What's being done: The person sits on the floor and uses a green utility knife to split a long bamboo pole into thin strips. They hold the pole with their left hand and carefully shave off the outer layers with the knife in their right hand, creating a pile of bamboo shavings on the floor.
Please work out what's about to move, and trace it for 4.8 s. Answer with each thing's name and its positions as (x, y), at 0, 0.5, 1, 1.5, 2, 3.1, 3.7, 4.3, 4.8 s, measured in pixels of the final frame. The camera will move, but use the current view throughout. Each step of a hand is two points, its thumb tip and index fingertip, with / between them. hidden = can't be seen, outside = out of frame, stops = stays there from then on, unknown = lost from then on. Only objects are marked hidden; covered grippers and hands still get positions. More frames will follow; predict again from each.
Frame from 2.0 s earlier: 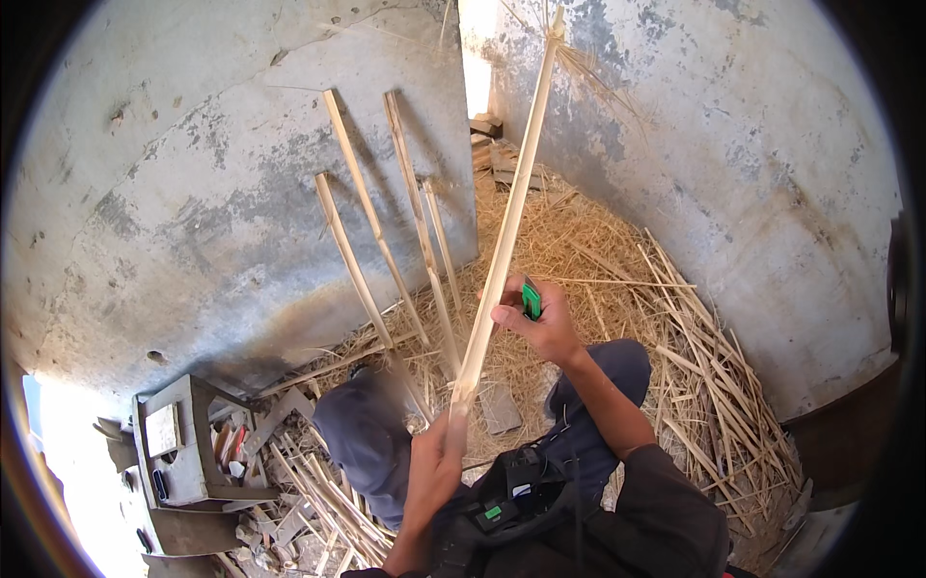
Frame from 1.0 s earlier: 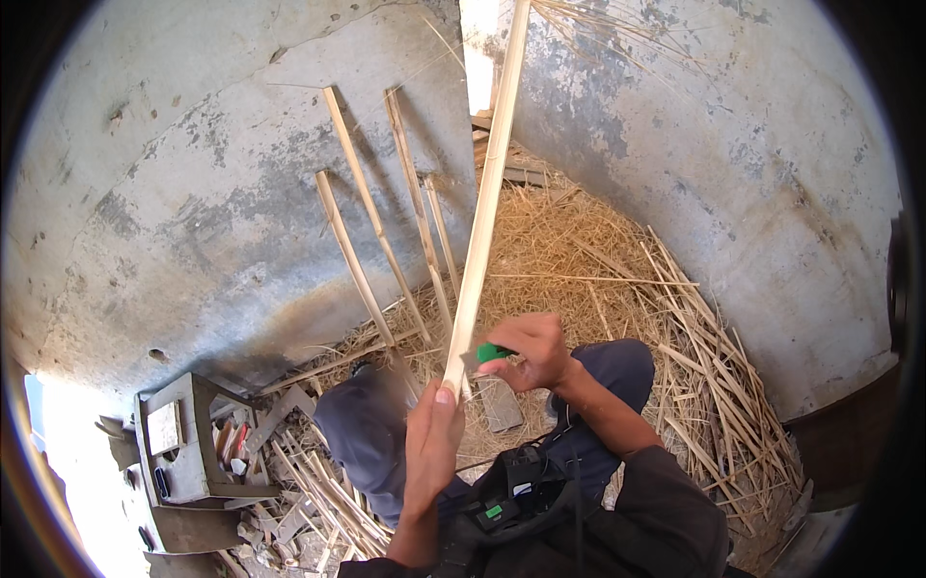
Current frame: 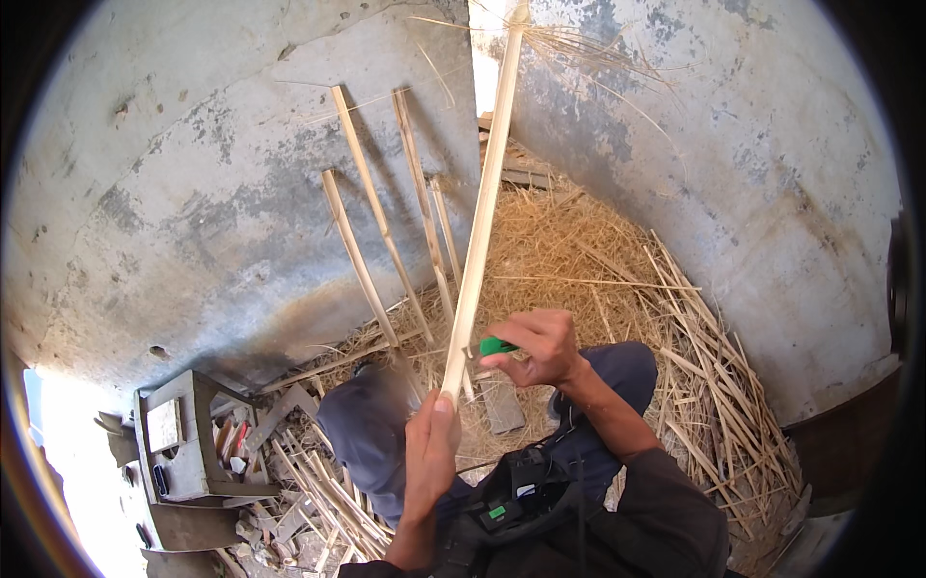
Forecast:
long split bamboo strip: (485, 214) (501, 216) (491, 213) (487, 214) (480, 216) (490, 228) (496, 227) (512, 240) (529, 255)
green utility knife: (495, 347) (534, 300) (493, 354) (493, 354) (491, 351) (520, 291) (540, 303) (529, 300) (587, 234)
left hand: (441, 396)/(456, 420) (451, 410)/(460, 427) (458, 394)/(458, 400) (457, 398)/(458, 405) (452, 404)/(456, 415) (453, 421)/(459, 429) (463, 419)/(463, 424) (462, 433)/(467, 429) (462, 451)/(468, 459)
right hand: (480, 359)/(494, 334) (515, 307)/(518, 296) (477, 374)/(488, 349) (476, 373)/(492, 342) (474, 368)/(490, 340) (503, 299)/(506, 283) (525, 309)/(519, 293) (510, 307)/(517, 290) (592, 236)/(575, 245)

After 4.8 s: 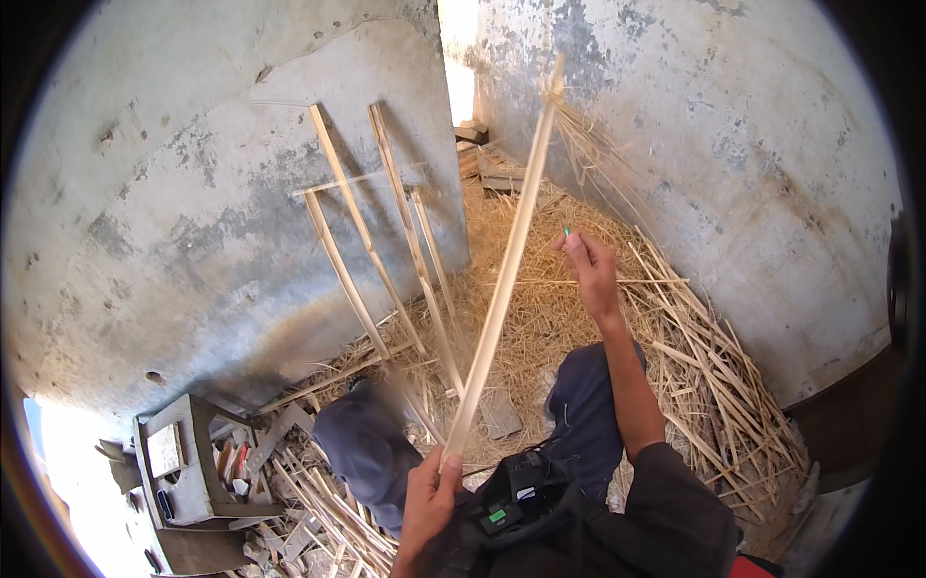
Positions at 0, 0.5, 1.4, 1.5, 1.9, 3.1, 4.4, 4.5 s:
long split bamboo strip: (511, 260) (509, 238) (484, 225) (483, 226) (474, 235) (512, 281) (465, 254) (459, 253)
green utility knife: (567, 236) (519, 339) (493, 371) (493, 367) (489, 352) (571, 191) (531, 296) (536, 314)
left hand: (458, 457)/(465, 465) (466, 443)/(470, 424) (454, 428)/(472, 436) (454, 429)/(471, 440) (448, 427)/(462, 441) (455, 459)/(455, 485) (435, 423)/(443, 436) (429, 424)/(436, 438)
right hand: (572, 236)/(556, 247) (504, 354)/(510, 331) (478, 389)/(488, 361) (478, 386)/(487, 359) (476, 367)/(487, 344) (553, 184)/(558, 180) (524, 311)/(537, 277) (532, 321)/(543, 288)

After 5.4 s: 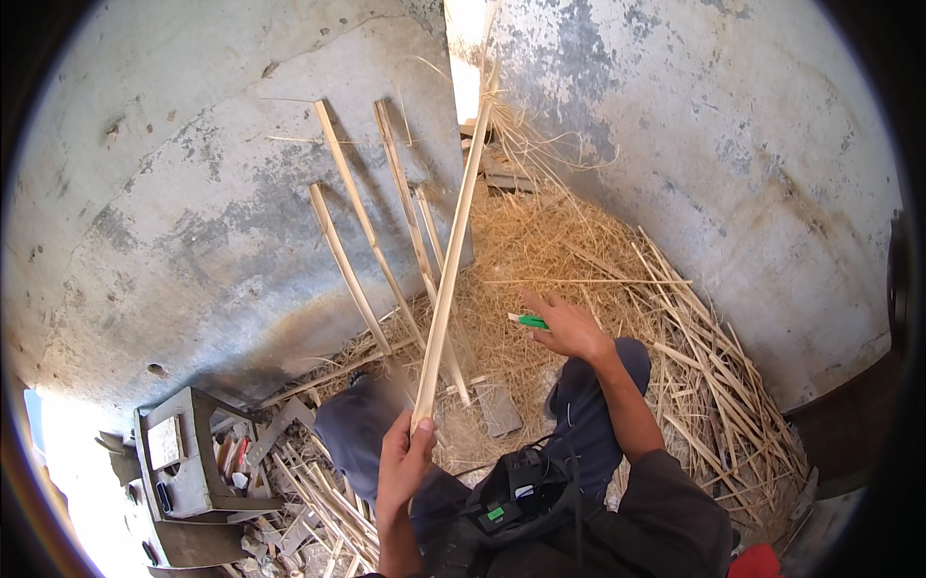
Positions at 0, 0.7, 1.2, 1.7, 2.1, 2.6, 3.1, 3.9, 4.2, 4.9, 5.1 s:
long split bamboo strip: (459, 231) (458, 252) (483, 223) (491, 210) (497, 208) (493, 209) (493, 211) (486, 239) (495, 227) stops
green utility knife: (531, 321) (533, 299) (482, 361) (487, 364) (489, 370) (489, 361) (488, 361) (535, 314) (489, 371) stops
left hand: (427, 417)/(433, 430) (431, 416)/(438, 422) (441, 394)/(453, 385) (456, 392)/(450, 381) (461, 394)/(450, 386) (457, 391)/(451, 387) (457, 395)/(449, 396) (451, 414)/(454, 418) (451, 410)/(457, 410) stops
right hand: (530, 336)/(531, 300) (519, 307)/(522, 294) (471, 376)/(477, 352) (473, 382)/(479, 356) (477, 388)/(483, 358) (475, 377)/(486, 352) (475, 375)/(487, 352) (517, 318)/(522, 304) (475, 388)/(486, 362) stops

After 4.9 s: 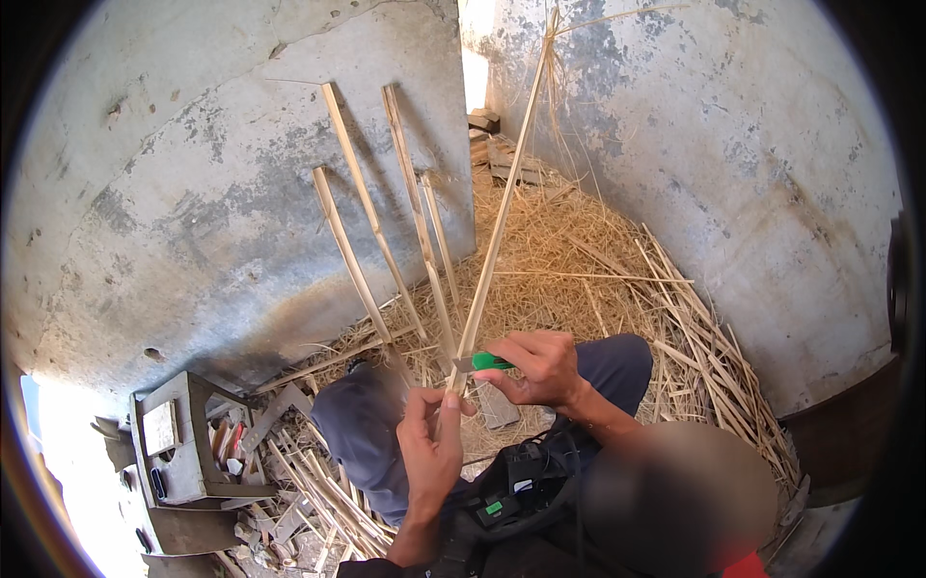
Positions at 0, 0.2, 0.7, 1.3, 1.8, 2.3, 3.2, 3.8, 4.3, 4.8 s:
long split bamboo strip: (503, 214) (503, 216) (503, 218) (502, 257) (501, 218) (514, 223) (512, 215) (510, 205) stops
green utility knife: (488, 361) (488, 359) (488, 356) (577, 264) (501, 366) (510, 335) (514, 343) (492, 376) stops
left hand: (450, 396)/(451, 403) (451, 395)/(452, 403) (448, 397)/(449, 406) (441, 421)/(442, 430) (441, 395)/(447, 406) (454, 403)/(454, 412) (456, 405)/(447, 407) stops
right hand: (474, 376)/(490, 354) (474, 374)/(491, 352) (473, 370)/(490, 349) (562, 261)/(568, 260) (486, 382)/(495, 354) (491, 350)/(502, 326) (500, 356)/(510, 330) (480, 394)/(490, 367) (478, 399)/(490, 373) (477, 392)/(493, 363)

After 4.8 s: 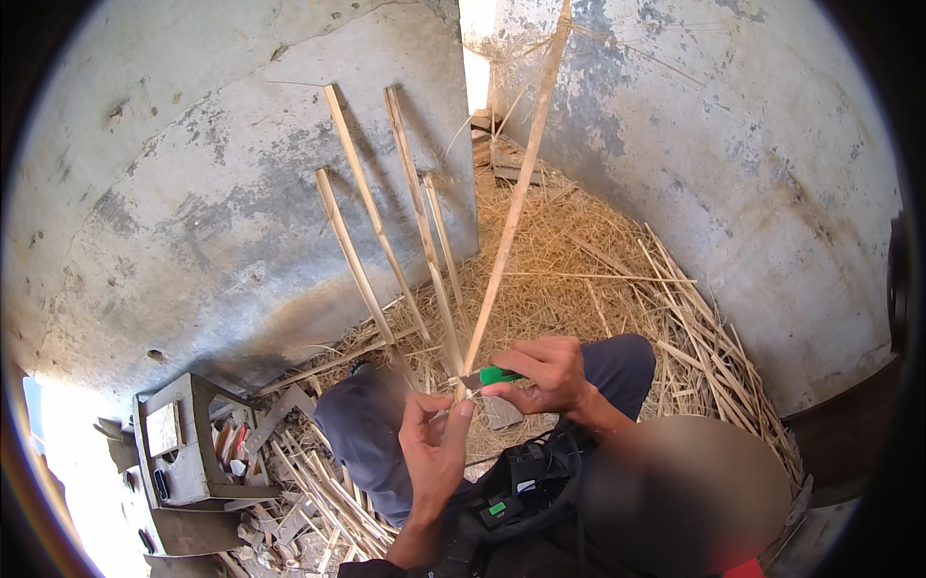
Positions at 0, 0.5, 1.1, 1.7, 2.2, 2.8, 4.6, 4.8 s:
long split bamboo strip: (518, 202) (511, 205) (523, 251) (522, 237) (523, 231) (516, 233) (506, 274) (513, 268)
green utility knife: (495, 376) (491, 371) (560, 269) (533, 298) (518, 315) (525, 303) (566, 259) (536, 294)
left hand: (464, 406)/(448, 404) (458, 403)/(446, 404) (466, 428)/(452, 430) (452, 418)/(443, 417) (476, 384)/(466, 378) (469, 392)/(461, 404) (458, 420)/(458, 432) (459, 407)/(471, 434)
right hand: (480, 393)/(497, 364) (478, 385)/(496, 359) (539, 266)/(551, 261) (500, 308)/(492, 292) (486, 330)/(481, 311) (511, 311)/(517, 291) (548, 253)/(552, 239) (513, 293)/(513, 277)

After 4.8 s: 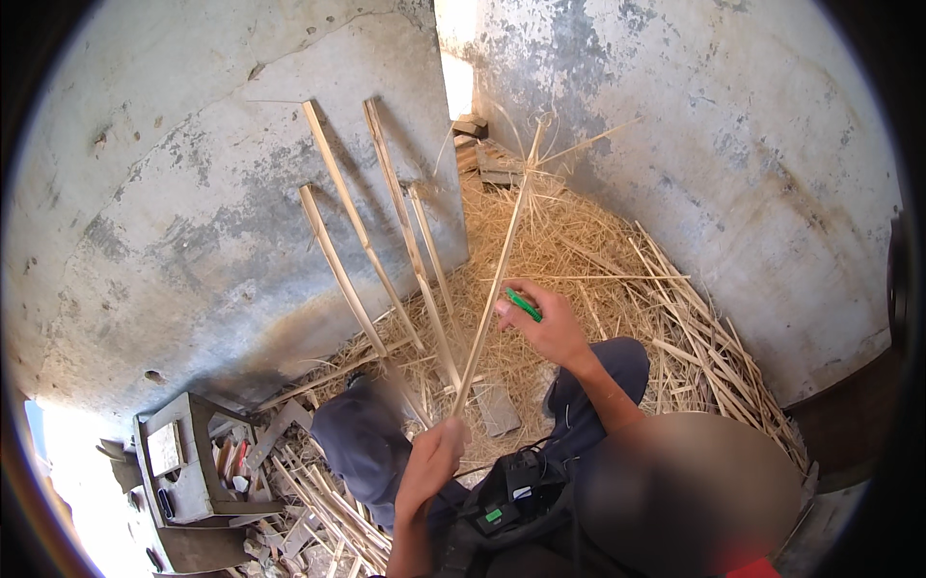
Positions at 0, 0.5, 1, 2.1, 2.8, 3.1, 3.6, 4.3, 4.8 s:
long split bamboo strip: (498, 277) (510, 290) (497, 252) (485, 233) (481, 233) (479, 240) (486, 250) (484, 280) (480, 275)
green utility knife: (522, 303) (546, 282) (501, 330) (479, 364) (477, 364) (479, 358) (492, 336) (507, 300) (503, 293)
left hand: (450, 420)/(465, 445) (464, 429)/(480, 428) (446, 408)/(460, 427) (441, 391)/(455, 413) (440, 398)/(453, 422) (438, 402)/(452, 427) (443, 411)/(455, 432) (445, 428)/(455, 452) (443, 428)/(453, 451)
right hand: (498, 304)/(498, 287) (510, 285)/(506, 269) (492, 338)/(498, 324) (468, 377)/(482, 358) (466, 377)/(482, 357) (468, 369)/(482, 352) (477, 349)/(490, 332) (494, 303)/(504, 294) (490, 298)/(500, 287)

